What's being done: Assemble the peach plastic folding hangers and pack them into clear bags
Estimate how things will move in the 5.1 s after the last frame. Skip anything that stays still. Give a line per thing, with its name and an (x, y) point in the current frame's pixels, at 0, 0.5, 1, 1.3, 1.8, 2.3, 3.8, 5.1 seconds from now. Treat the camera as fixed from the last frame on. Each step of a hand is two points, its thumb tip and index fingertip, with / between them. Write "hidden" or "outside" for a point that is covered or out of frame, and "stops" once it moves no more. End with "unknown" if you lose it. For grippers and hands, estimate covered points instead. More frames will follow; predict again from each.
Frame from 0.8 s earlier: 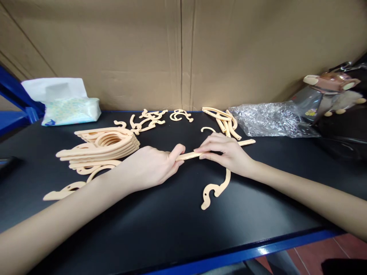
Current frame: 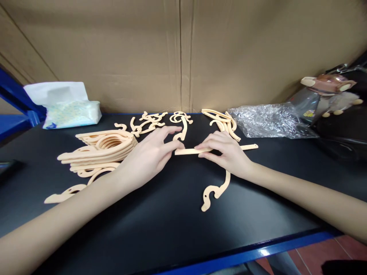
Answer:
peach folding hanger: (196, 151) (195, 157) (194, 155) (192, 160) (193, 166) (181, 166) (165, 154) (166, 154)
peach notched hanger end piece: (217, 190) (217, 190) (217, 190) (217, 190) (217, 190) (225, 203) (222, 159) (226, 168)
left hand: (173, 148)/(181, 151) (184, 163)/(188, 148) (174, 160)/(186, 155) (171, 157)/(180, 159) (186, 162)/(192, 156) (180, 153)/(173, 159) (201, 164)/(201, 168) (207, 169)/(208, 169)
right hand: (199, 154)/(196, 151) (198, 158)/(196, 154) (204, 144)/(205, 143) (201, 150)/(200, 153) (211, 179)/(204, 168) (214, 194)/(218, 199) (219, 168)/(209, 156) (220, 176)/(212, 170)

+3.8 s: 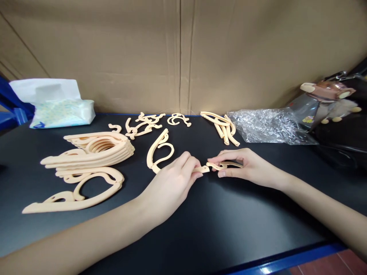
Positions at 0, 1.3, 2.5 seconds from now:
peach folding hanger: (161, 159) (161, 160) (195, 173)
peach notched hanger end piece: (221, 166) (224, 175) (221, 170)
left hand: (199, 171)/(198, 175) (204, 176)/(205, 177) (204, 181)/(204, 167)
right hand: (218, 176)/(207, 163) (218, 185)/(210, 177) (230, 172)/(218, 177)

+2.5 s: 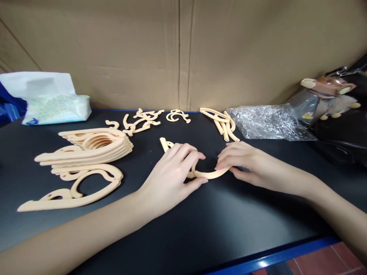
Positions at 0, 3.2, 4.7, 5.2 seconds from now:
right hand: (230, 168)/(218, 173) (220, 185)/(210, 181) stops

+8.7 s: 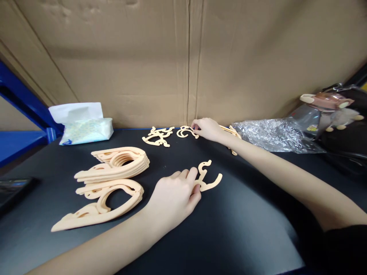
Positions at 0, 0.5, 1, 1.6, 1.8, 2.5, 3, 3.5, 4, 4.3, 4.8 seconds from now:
pair of peach hanger end pieces: (206, 178) (206, 178) (206, 178) (208, 177) (208, 177) (208, 177) (208, 177) (210, 182) (216, 189) (210, 194) (210, 194)
peach hanger hook: (189, 130) (193, 126) (200, 157) (205, 168) stops
peach curved hanger arm: hidden hidden hidden (221, 127) (220, 127) (236, 117) (229, 129) (225, 129) (208, 156) (209, 150) (209, 150)
peach curved hanger arm: hidden hidden hidden (220, 130) (219, 130) (234, 123) (227, 135) (223, 138) (208, 162) stops
left hand: (193, 185)/(192, 186) (192, 184)/(192, 186) (193, 181)/(201, 165) (196, 181)/(203, 168) (196, 181)/(203, 168) (196, 181)/(202, 169) (195, 182)/(202, 169) (197, 186)/(206, 175) (200, 186)/(210, 178) (196, 173)/(196, 157) (196, 171)/(196, 148)
right hand: (192, 131)/(193, 130) (200, 131)/(198, 127) (205, 159)/(205, 159) (222, 131)/(222, 121) (216, 133)/(217, 124) (229, 127)/(237, 127) (224, 138)/(233, 142) (220, 139)/(221, 131) (212, 154)/(205, 152) (216, 152)/(209, 146) (214, 155)/(208, 148)

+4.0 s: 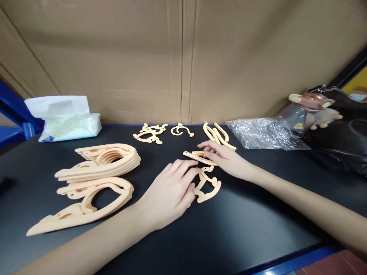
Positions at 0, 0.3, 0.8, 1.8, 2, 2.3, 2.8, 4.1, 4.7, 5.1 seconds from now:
pair of peach hanger end pieces: (207, 186) (207, 194) stops
peach hanger hook: (202, 174) (202, 174) (202, 174) (200, 172) (200, 172) (205, 157) (205, 151) (204, 155) (207, 153) (206, 158)
peach curved hanger arm: (201, 154) (201, 147) (201, 147) (186, 169) (174, 171) (176, 169) (172, 170) (169, 164) (165, 176) (168, 179)
left hand: (192, 183)/(202, 175) (188, 170)/(188, 154) (188, 168)/(188, 145) (188, 172)/(187, 177) (195, 178)/(191, 182) (199, 180)/(195, 183) (193, 175)/(190, 180) (195, 180)/(205, 167) (194, 171)/(199, 162) (198, 178)/(192, 186)
right hand: (204, 151)/(197, 149) (209, 149)/(202, 143) (206, 152)/(200, 145) (202, 172)/(203, 167) (203, 173)/(203, 173) (210, 161)/(213, 164) (205, 153)/(209, 157) (203, 158)/(207, 159) (206, 153)/(208, 152) (196, 168)/(197, 165)

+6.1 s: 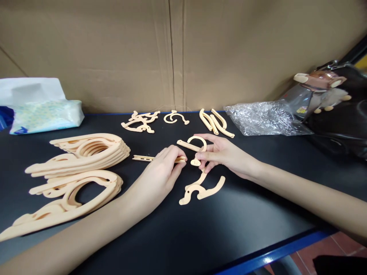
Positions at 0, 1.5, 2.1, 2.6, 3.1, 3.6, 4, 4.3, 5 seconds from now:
peach hanger hook: (199, 147) (197, 151) (196, 154) (198, 153) (191, 139) (178, 144) (183, 141) stops
peach curved hanger arm: (158, 159) (165, 169) (163, 170) (161, 172) (175, 164) (170, 170) (165, 190) (164, 190) (162, 195)
peach curved hanger arm: (193, 147) (193, 147) (193, 147) (193, 147) (193, 147) (203, 151) (216, 128) (232, 130) (212, 159)
left hand: (182, 161)/(183, 165) (196, 176)/(185, 178) (201, 179)/(187, 177) (197, 177)/(185, 177) (182, 165)/(187, 155) (189, 153)/(186, 158) (191, 161)/(192, 153) (190, 163)/(192, 158) (193, 158)/(190, 173)
right hand: (193, 156)/(191, 137) (190, 162)/(197, 154) (190, 169)/(199, 156) (187, 171)/(197, 155) (205, 135)/(203, 129) (223, 151)/(221, 155) (224, 123)/(226, 125) (234, 89)/(234, 106) (200, 170)/(201, 168)

